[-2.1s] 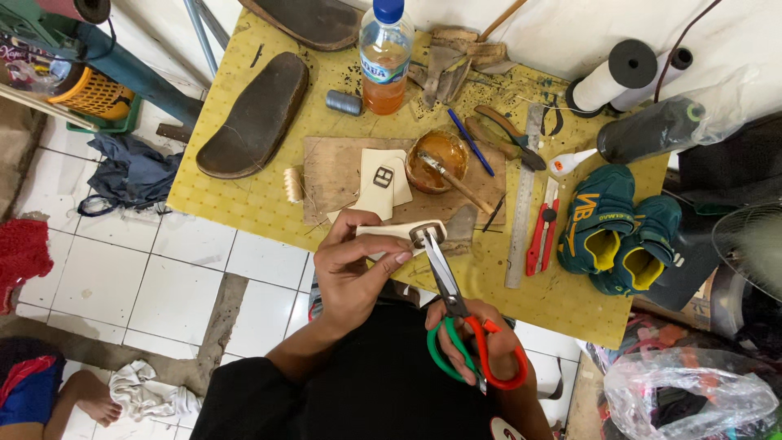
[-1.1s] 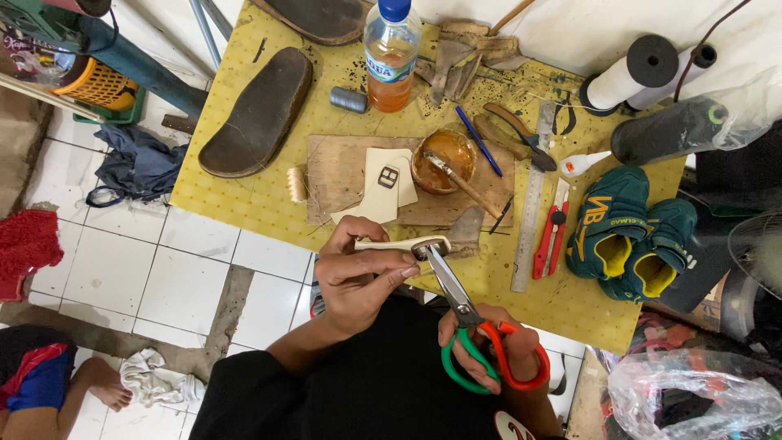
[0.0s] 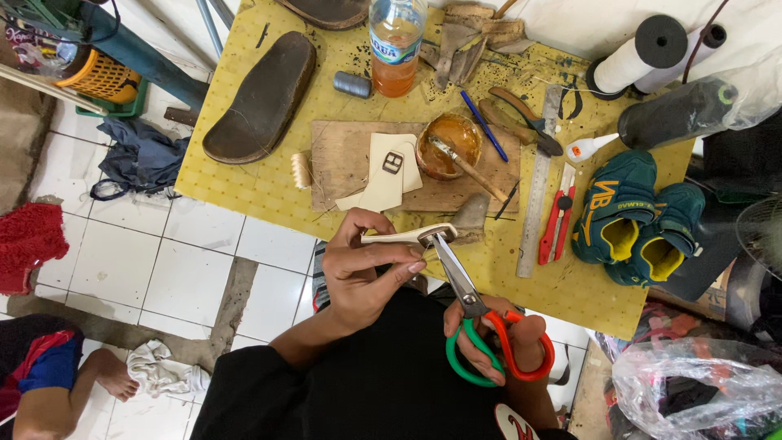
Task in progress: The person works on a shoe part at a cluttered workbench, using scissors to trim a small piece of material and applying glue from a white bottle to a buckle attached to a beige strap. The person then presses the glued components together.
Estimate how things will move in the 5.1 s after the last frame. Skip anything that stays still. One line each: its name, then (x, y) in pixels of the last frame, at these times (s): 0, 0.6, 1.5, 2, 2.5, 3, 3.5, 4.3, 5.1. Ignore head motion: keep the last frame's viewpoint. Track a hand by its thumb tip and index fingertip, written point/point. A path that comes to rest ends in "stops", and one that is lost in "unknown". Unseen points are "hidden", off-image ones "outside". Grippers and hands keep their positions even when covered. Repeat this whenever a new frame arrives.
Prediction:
red and green scissors: (475, 308) (478, 308) (519, 244) (498, 220) (509, 215) stops
beige strap with buckle: (415, 236) (422, 236) (405, 209) (434, 224) (459, 247) (454, 249) (455, 252) (436, 251) (432, 242)
wooden-handled awl: hidden hidden hidden hidden hidden hidden hidden (495, 206) (546, 187)
left hand: (422, 259)/(414, 250) (424, 263)/(417, 254) (404, 212)/(383, 181) (440, 227)/(416, 190) (469, 255)/(453, 230) (454, 232)/(454, 222) (450, 234)/(450, 226) (440, 235)/(430, 205) (436, 234)/(433, 209)
right hand: (538, 322)/(447, 335) (544, 323)/(451, 335) (501, 244)/(527, 223) (490, 231)/(509, 210) (500, 246)/(490, 221) (474, 234)/(462, 229) (473, 226)/(462, 235) (491, 212)/(501, 194) (584, 151)/(629, 151)

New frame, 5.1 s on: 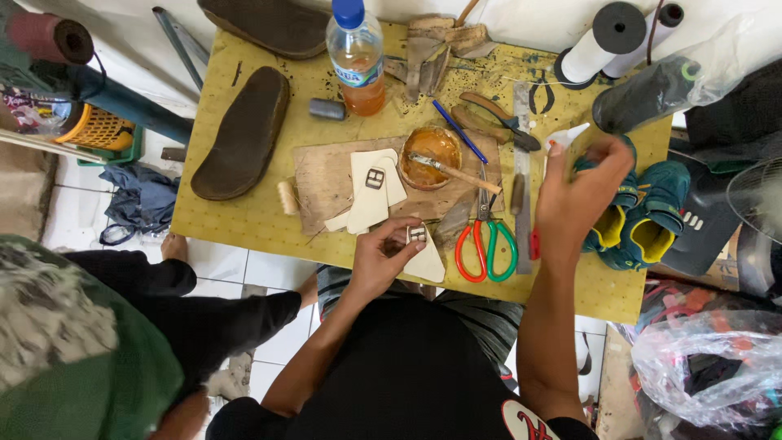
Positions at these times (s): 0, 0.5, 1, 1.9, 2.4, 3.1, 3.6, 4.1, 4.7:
beige strap with buckle: (422, 252) (427, 251) (426, 250) (426, 251) (437, 249) (481, 279) stops
small white glue bottle: (561, 141) (573, 135) (530, 203) (531, 221) (539, 237) (531, 310) (522, 307) stops
white pointed glue cap: (580, 128) (583, 127) (557, 180) (512, 215) stops
left hand: (424, 244)/(418, 220) (428, 240)/(424, 217) (427, 239)/(423, 218) (423, 243)/(417, 219) (434, 247)/(425, 214) (479, 290)/(467, 260) (488, 294)/(471, 259) (494, 297)/(473, 260) (494, 297)/(471, 265)
right hand: (554, 146)/(597, 141) (570, 127)/(565, 124) (549, 186)/(527, 181) (524, 202)/(509, 212) (532, 246)/(549, 216) (521, 298)/(536, 289) (516, 300)/(533, 297) stops

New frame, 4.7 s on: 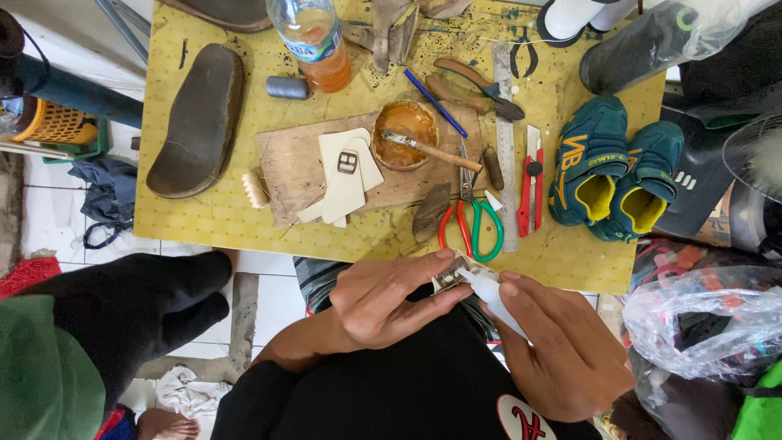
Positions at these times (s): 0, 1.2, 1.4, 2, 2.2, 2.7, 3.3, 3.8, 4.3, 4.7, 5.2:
small white glue bottle: (495, 301) (503, 309) (500, 308) (501, 305) (501, 304) (499, 303) (500, 303) (527, 309) (486, 317) (482, 317) (477, 315)
left hand: (470, 294)/(442, 262) (467, 290)/(449, 263) (466, 294)/(449, 265) (468, 294)/(455, 268) (466, 294)/(456, 267) (463, 293)/(453, 266) (465, 290)/(453, 265) (464, 286)/(434, 252) (448, 283)/(436, 252) stops
right hand: (493, 299)/(507, 291) (499, 296)/(512, 293) (495, 295)/(508, 291) (498, 296)/(514, 291) (498, 295)/(513, 290) (494, 297)/(509, 289) (492, 293)/(511, 289) (509, 306)/(535, 290) (475, 320)/(492, 302) (471, 315)/(489, 304) (467, 309)/(483, 299)

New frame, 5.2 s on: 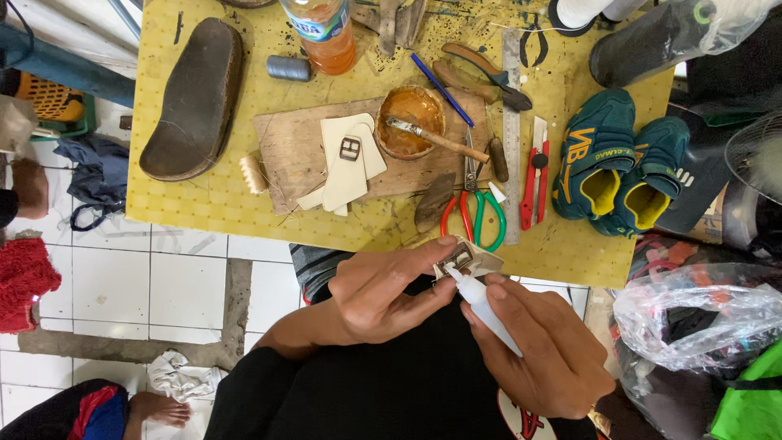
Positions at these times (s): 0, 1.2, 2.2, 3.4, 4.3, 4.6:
beige strap with buckle: (467, 259) (467, 274) (441, 241) (297, 152) (286, 145) (286, 145)
beige strap with buckle: (347, 170) (347, 170) (347, 170) (347, 170) (345, 161) (395, 220)
small white glue bottle: (484, 308) (541, 291) (540, 255) (498, 249) (536, 225) (523, 216)
left hand: (457, 274)/(441, 247) (457, 281)/(444, 243) (429, 249)/(412, 192) (276, 141)/(259, 111) (344, 156)/(329, 118) (413, 204)/(394, 168)
right hand: (473, 301)/(492, 292) (521, 293)/(565, 282) (508, 223)/(507, 237) (478, 228)/(484, 213) (508, 216)/(501, 201) (478, 221)/(469, 180)

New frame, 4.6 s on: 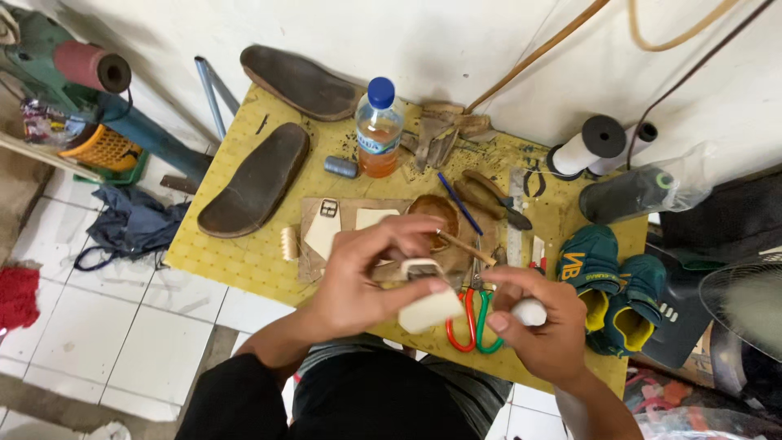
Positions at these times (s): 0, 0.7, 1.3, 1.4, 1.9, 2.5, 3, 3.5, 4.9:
beige strap with buckle: (426, 297) (538, 250) (537, 217) (536, 217) (547, 208) (543, 216) (541, 212) (548, 205) (545, 205)
small white glue bottle: (528, 313) (619, 247) (608, 234) (609, 232) (608, 232) (609, 218) (594, 245) (591, 243) (593, 257)
left hand: (441, 287)/(431, 256) (523, 236)/(544, 220) (536, 198)/(547, 184) (529, 198)/(533, 191) (523, 194)/(528, 189) (527, 204)/(530, 197) (527, 204)/(525, 198) (534, 203)/(534, 194) (524, 200)/(532, 185)
right hand: (490, 311)/(484, 277) (558, 229)/(551, 236) (551, 205)/(551, 213) (554, 208)/(556, 199) (588, 240)/(600, 211) (588, 224)/(626, 207) (555, 248)/(594, 226) (556, 246)/(595, 220) (560, 272)/(599, 227)

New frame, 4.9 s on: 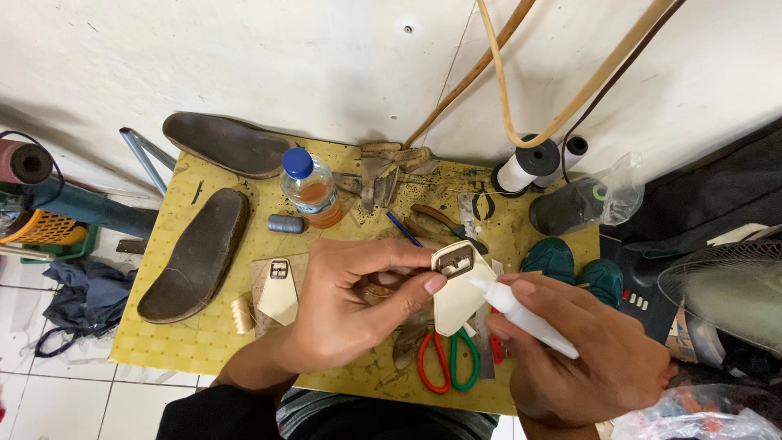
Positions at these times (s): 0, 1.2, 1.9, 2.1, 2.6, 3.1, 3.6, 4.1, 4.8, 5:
beige strap with buckle: (458, 286) (457, 281) (460, 280) (460, 280) (457, 284) (460, 302) (447, 317) (460, 304) (459, 303) (455, 309)
small white glue bottle: (525, 315) (497, 316) (496, 313) (496, 313) (538, 322) (561, 269) (541, 279) (544, 272) (533, 250) (529, 258)
left hand: (439, 279)/(446, 261) (441, 288)/(441, 273) (443, 285)/(440, 274) (444, 285)/(440, 275) (438, 283)/(440, 272) (443, 286)/(452, 269) (456, 293)/(466, 286) (462, 311)/(465, 302) (458, 309)/(466, 250) (460, 316)/(489, 260)
right hand: (498, 331)/(524, 285) (474, 306)/(498, 292) (474, 306)/(496, 296) (473, 306)/(498, 291) (506, 329)/(532, 291) (565, 291)/(569, 253) (495, 281)/(493, 289) (495, 273)/(501, 290) (487, 262)/(495, 282) (482, 268)/(494, 286)

